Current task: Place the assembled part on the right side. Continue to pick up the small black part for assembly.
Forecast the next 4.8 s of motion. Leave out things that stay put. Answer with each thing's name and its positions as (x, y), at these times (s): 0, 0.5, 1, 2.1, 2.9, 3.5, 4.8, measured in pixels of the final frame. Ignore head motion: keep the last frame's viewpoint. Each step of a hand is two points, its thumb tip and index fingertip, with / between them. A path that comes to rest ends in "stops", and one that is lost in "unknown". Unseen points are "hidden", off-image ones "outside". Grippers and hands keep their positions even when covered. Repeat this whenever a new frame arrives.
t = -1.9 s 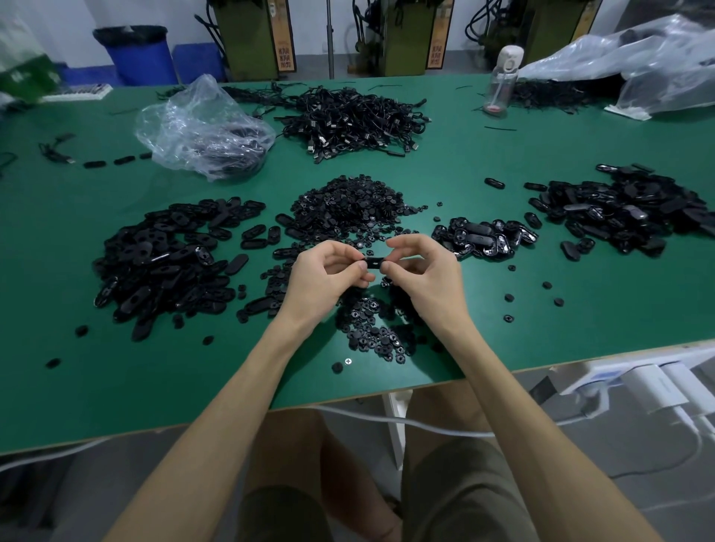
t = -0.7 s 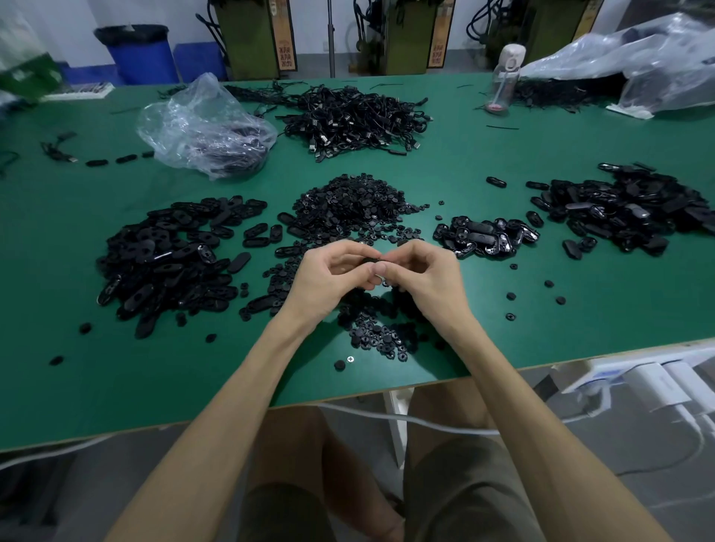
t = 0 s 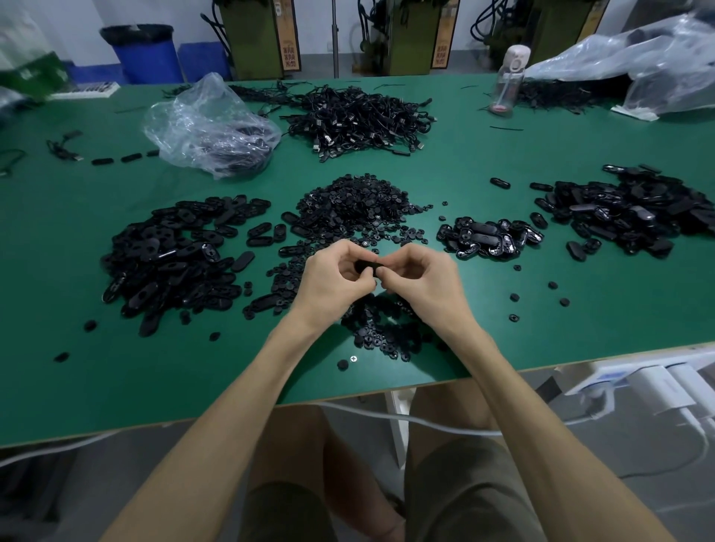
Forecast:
black oval plastic shell: (368, 266) (381, 255) (479, 230) hidden hidden hidden hidden
left hand: (370, 275)/(373, 262) (373, 259)/(377, 246) (307, 237)/(323, 221) (298, 227)/(300, 223) (363, 242)/(369, 231) (366, 248)/(373, 232) (361, 242)/(367, 214)
right hand: (382, 273)/(382, 270) (394, 260)/(394, 252) (454, 246)/(494, 229) (355, 280)/(357, 252) (393, 262)/(384, 250) (394, 256)/(390, 246) (390, 258)/(393, 252)

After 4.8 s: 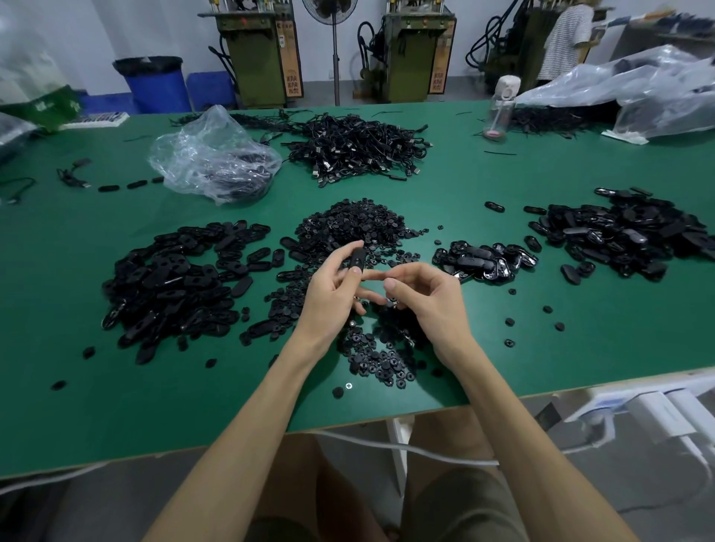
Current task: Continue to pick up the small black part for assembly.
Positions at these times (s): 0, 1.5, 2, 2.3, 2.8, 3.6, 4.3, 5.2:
black oval plastic shell: (357, 260) (373, 273) stops
left hand: (357, 268)/(362, 241) (361, 270)/(362, 268) (374, 284)/(375, 278) (374, 285)/(377, 277) (379, 285)/(379, 279) (376, 283)/(381, 283) (376, 281)/(384, 286) (381, 285)/(386, 279)

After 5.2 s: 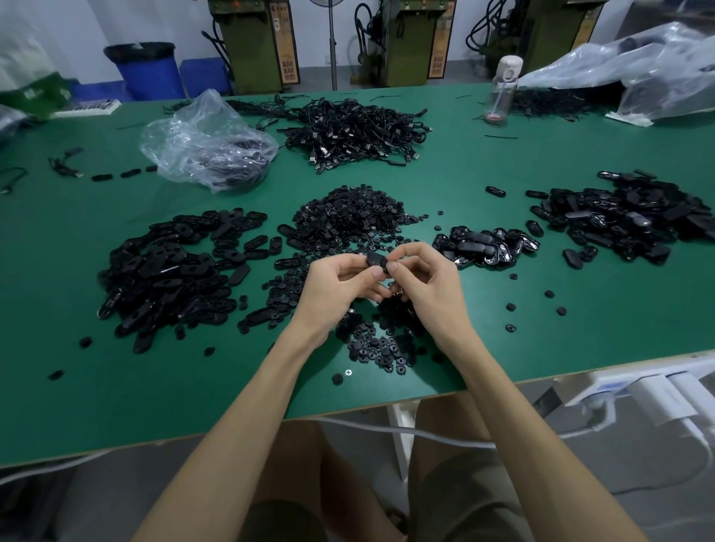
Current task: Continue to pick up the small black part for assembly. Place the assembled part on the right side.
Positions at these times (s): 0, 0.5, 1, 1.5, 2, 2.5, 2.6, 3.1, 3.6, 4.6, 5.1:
left hand: (380, 271)/(385, 265) (375, 263)/(382, 272) (375, 264)/(382, 274) (380, 271)/(382, 274) (379, 279)/(382, 274) (374, 278)/(381, 276) (373, 279)/(379, 277) (373, 274)/(378, 273) (376, 265)/(376, 253) (290, 260)/(308, 234) (273, 257)/(280, 238)
right hand: (391, 264)/(390, 262) (385, 269)/(383, 266) (384, 268)/(387, 265) (390, 273)/(388, 266) (391, 273)/(381, 262) (388, 275)/(379, 262) (385, 277)/(379, 265) (389, 271)/(386, 265) (400, 265)/(396, 255) (408, 265)/(411, 244) (402, 269)/(398, 251)

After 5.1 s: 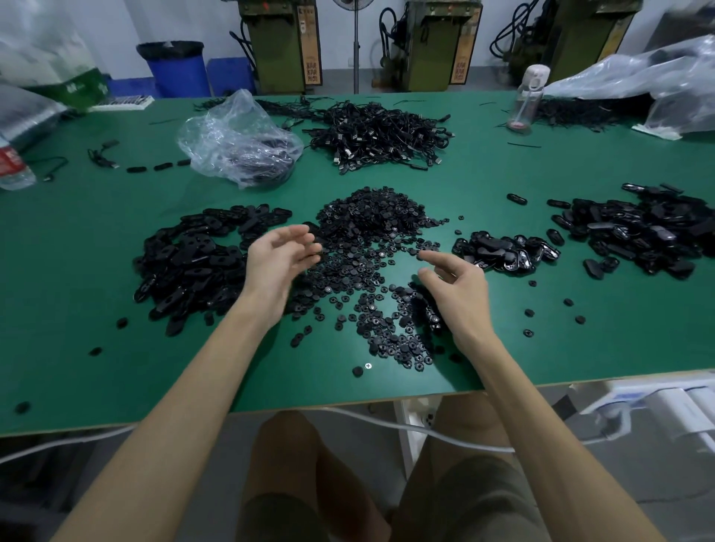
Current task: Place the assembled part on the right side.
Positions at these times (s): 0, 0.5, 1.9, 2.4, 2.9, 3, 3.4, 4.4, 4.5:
black oval plastic shell: hidden hidden (378, 258) (398, 276) (387, 269) (391, 268) stops
left hand: (299, 252)/(307, 235) (220, 264)/(229, 253) (377, 261)/(382, 254) (392, 273)/(395, 255) (384, 266)/(386, 252) (387, 263)/(388, 249) (382, 262)/(384, 252) (377, 260)/(379, 254) (377, 261)/(379, 255)
right hand: (423, 270)/(420, 253) (388, 286)/(395, 265) (406, 269)/(412, 274) (423, 262)/(419, 259) (414, 264)/(413, 266) (412, 265)/(412, 266) (407, 272)/(409, 263) (413, 269)/(409, 260) (412, 268)/(410, 261)

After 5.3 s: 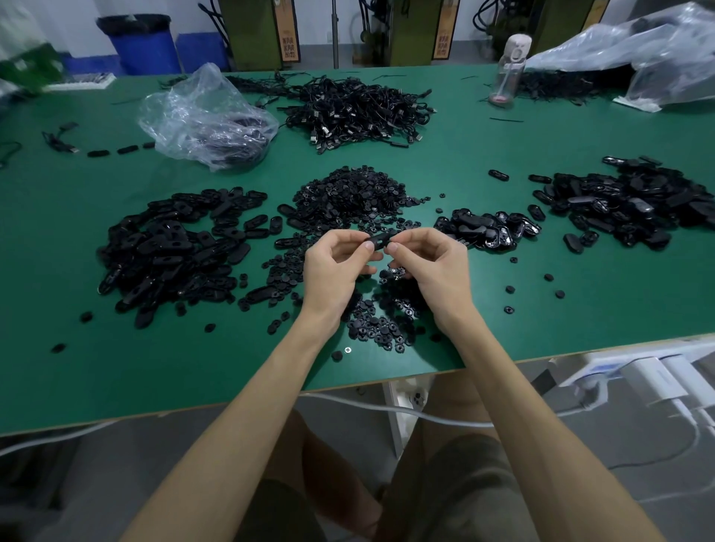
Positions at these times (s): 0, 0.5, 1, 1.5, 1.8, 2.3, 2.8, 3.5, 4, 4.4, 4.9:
black oval plastic shell: (379, 240) (384, 243) (378, 243) (383, 245) (376, 250) (371, 253) (376, 252) (378, 249) (378, 249) (385, 242) hidden
left hand: (369, 246)/(366, 240) (382, 254)/(378, 245) (371, 247)/(367, 239) (381, 255)/(379, 247) (376, 258)/(377, 248) (374, 261)/(375, 250) (374, 258)/(379, 248) (377, 258)/(380, 246) (378, 257)/(379, 246) (370, 243)/(375, 234) (363, 248)/(372, 236)
right hand: (391, 248)/(394, 244) (392, 250)/(394, 249) (395, 247)/(383, 236) (391, 245)/(391, 245) (387, 251)/(387, 251) (384, 257)/(385, 255) (388, 253)/(390, 252) (390, 251)/(392, 250) (390, 252)/(393, 250) (392, 247)/(399, 246) (453, 238)/(487, 229)

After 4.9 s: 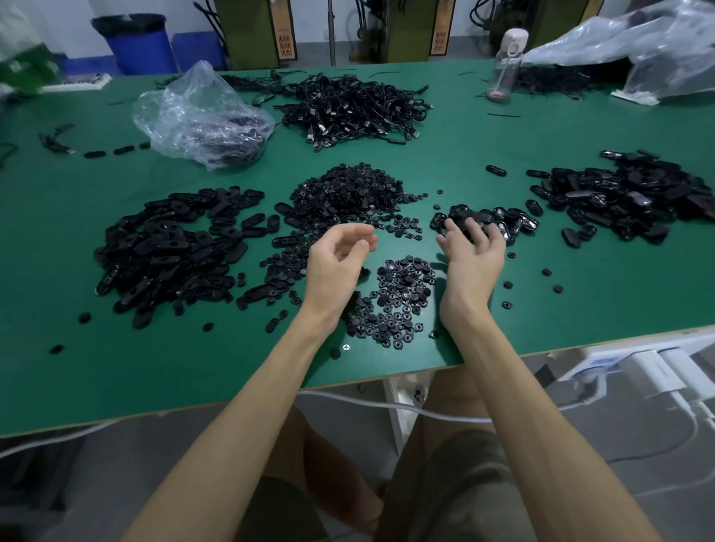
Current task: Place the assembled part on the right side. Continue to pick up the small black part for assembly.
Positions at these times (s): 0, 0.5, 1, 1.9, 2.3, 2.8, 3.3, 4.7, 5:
black oval plastic shell: hidden hidden hidden hidden (289, 223) (371, 244) (366, 244) (374, 246) (373, 248)
left hand: (360, 245)/(369, 233) (375, 252)/(387, 243) (247, 235)/(240, 222) (241, 222)/(232, 236) (272, 211)/(282, 220) (366, 255)/(365, 236) (360, 256)/(366, 238) (373, 257)/(374, 247) (373, 259)/(373, 250)
right hand: (451, 234)/(484, 224) (389, 256)/(401, 228) (378, 257)/(383, 250) (350, 274)/(355, 254) (365, 268)/(367, 271) (386, 248)/(379, 243) (388, 245)/(388, 244) (383, 252)/(385, 252) (383, 254)/(384, 254)

